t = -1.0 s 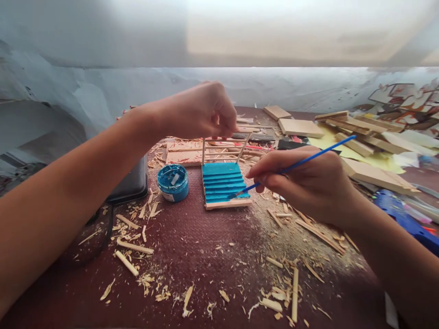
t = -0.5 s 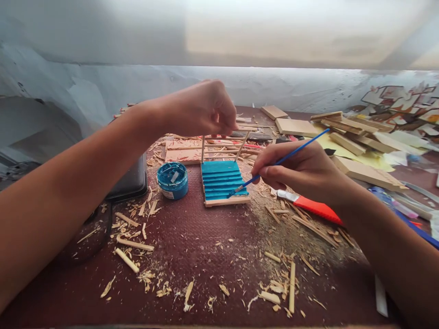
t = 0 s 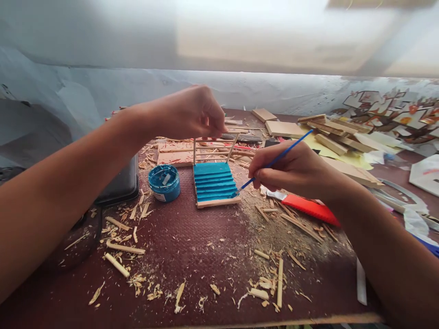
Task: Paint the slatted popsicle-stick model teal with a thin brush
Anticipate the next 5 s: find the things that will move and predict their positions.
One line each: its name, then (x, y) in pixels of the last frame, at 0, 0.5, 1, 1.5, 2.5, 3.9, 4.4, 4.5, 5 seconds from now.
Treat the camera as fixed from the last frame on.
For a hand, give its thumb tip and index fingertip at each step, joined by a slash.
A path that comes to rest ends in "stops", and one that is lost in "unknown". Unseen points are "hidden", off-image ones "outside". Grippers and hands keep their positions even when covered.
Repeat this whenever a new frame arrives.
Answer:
teal slatted popsicle-stick model: (215, 178) (215, 178) (216, 178) (216, 178) (212, 146) (207, 151) stops
thin blue paintbrush: (276, 160) (279, 159) (278, 166) (288, 158) (300, 148) (264, 166) (264, 166) (263, 165) (263, 161)
left hand: (218, 132)/(220, 140) (220, 135)/(218, 140) (220, 136)/(218, 142) (219, 134)/(218, 141) (214, 107)/(213, 112) (223, 126)/(210, 132) (218, 122)/(208, 128) (218, 123)/(210, 130) (221, 123)/(211, 132)
right hand: (257, 177)/(253, 182) (260, 175)/(255, 178) (260, 180)/(254, 188) (265, 174)/(264, 179) (268, 158)/(265, 163) (246, 168)/(244, 176) (247, 169)/(239, 177) (246, 169)/(238, 176) (244, 164)/(250, 174)

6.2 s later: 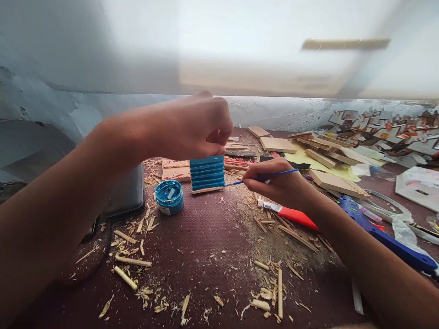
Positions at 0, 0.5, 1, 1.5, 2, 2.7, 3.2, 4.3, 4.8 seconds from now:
thin blue paintbrush: (261, 178) (249, 185) (248, 184) (246, 180) (247, 177) (248, 178) (247, 181) (252, 178) (256, 181)
left hand: (220, 149)/(211, 157) (222, 151)/(210, 155) (216, 150)/(210, 155) (216, 150)/(212, 157) (217, 148)/(211, 159) (217, 147)/(211, 152) (199, 145)/(194, 143) (193, 144)/(189, 144) (192, 145)/(188, 144)
right hand: (244, 181)/(250, 191) (227, 187)/(227, 194) (229, 186)/(230, 195) (225, 182)/(235, 197) (228, 179)/(236, 193) (229, 181)/(237, 191) (229, 185)/(240, 196) (234, 180)/(242, 195) (237, 186)/(252, 200)

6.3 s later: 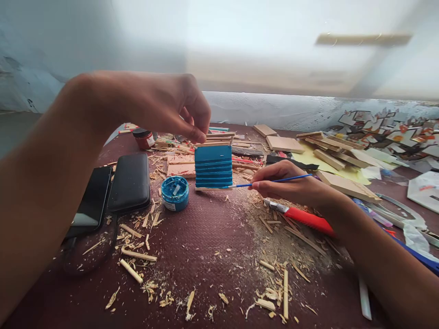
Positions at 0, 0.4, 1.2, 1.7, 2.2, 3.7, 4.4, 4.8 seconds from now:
thin blue paintbrush: (270, 181) (276, 178) (274, 180) (277, 177) (247, 189) (246, 185) stops
left hand: (202, 142)/(197, 139) (205, 145)/(200, 144) (208, 146)/(203, 145) (212, 145)/(206, 146) (218, 148)/(214, 148) stops
right hand: (249, 187)/(258, 196) (258, 183)/(270, 193) (253, 183)/(264, 194) (250, 180)/(262, 191) (224, 189)/(234, 199) (226, 182)/(235, 200) (223, 182)/(234, 202) (222, 182)/(225, 183)

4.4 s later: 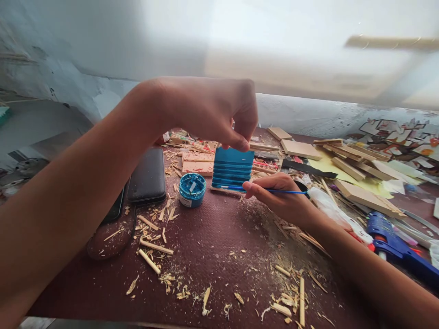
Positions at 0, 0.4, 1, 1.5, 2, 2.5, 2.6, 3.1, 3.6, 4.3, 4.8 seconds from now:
teal slatted popsicle-stick model: (233, 168) (232, 170) (234, 170) (236, 169) (232, 167) (231, 166) (233, 166) (234, 167) (236, 161) (243, 174) (244, 176)
thin blue paintbrush: (263, 190) (263, 190) (264, 195) (276, 188) (262, 190) (252, 190) (249, 190) (275, 178) (294, 168) (303, 176) (300, 186)
left hand: (243, 150)/(235, 151) (242, 151)/(236, 150) (238, 150)/(231, 149) (233, 146)/(227, 145) (238, 148)/(231, 148) (240, 149)/(232, 148) (240, 148)/(232, 148) (238, 147)/(230, 147) (238, 138)/(229, 139) (238, 141)/(229, 143) (237, 142)/(228, 145)
right hand: (242, 184)/(250, 205) (240, 185)/(243, 185) (245, 198)/(248, 205) (255, 192)/(262, 196) (244, 192)/(235, 191) (240, 190)/(233, 190) (238, 191)/(231, 191) (259, 176)/(253, 176) (275, 168)/(274, 172) (291, 177)/(289, 185) (281, 185)/(276, 202)

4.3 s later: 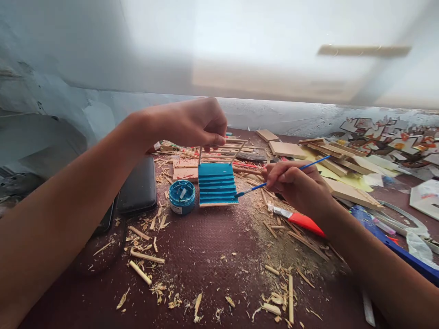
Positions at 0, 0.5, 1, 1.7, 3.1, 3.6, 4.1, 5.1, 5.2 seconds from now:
teal slatted popsicle-stick model: (217, 179) (217, 180) (216, 182) (216, 183) (229, 188) stops
thin blue paintbrush: (283, 176) (280, 185) (283, 184) (271, 189) (349, 149) (200, 159) (306, 102) (316, 169) (312, 173)
left hand: (222, 146)/(214, 149) (221, 147)/(214, 151) (218, 151)/(214, 152) (220, 153)/(215, 153) (225, 148)/(217, 152) (209, 120)/(206, 122) (213, 136)/(212, 137) (210, 177)/(229, 157) (210, 180)/(230, 161)
right hand: (273, 178)/(271, 185) (265, 186)/(261, 202) (267, 184)/(264, 200) (261, 191)/(254, 201) (364, 107)/(325, 163) (170, 152)/(206, 180) (284, 80)/(254, 149) (314, 150)/(286, 179) (308, 154)/(285, 182)

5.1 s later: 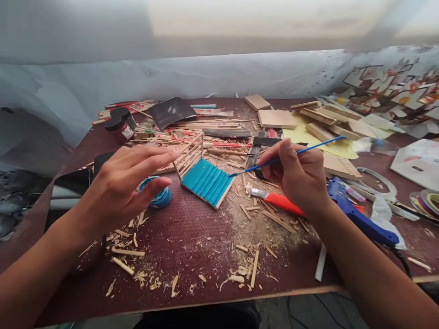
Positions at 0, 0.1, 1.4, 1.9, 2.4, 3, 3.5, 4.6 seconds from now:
thin blue paintbrush: (287, 156) (283, 161) (257, 170) (258, 172) (261, 171) (264, 168) (275, 164) (270, 189)
left hand: (171, 179)/(188, 154) (169, 182)/(190, 158) (171, 188)/(179, 158) (173, 186)/(179, 159) (174, 187)/(183, 159) stops
right hand: (285, 136)/(259, 165) (279, 141)/(258, 168) (243, 158)/(240, 185) (242, 159)/(240, 185) (248, 157)/(243, 183) (252, 155)/(246, 181) (261, 150)/(251, 176) (244, 184)/(253, 201)

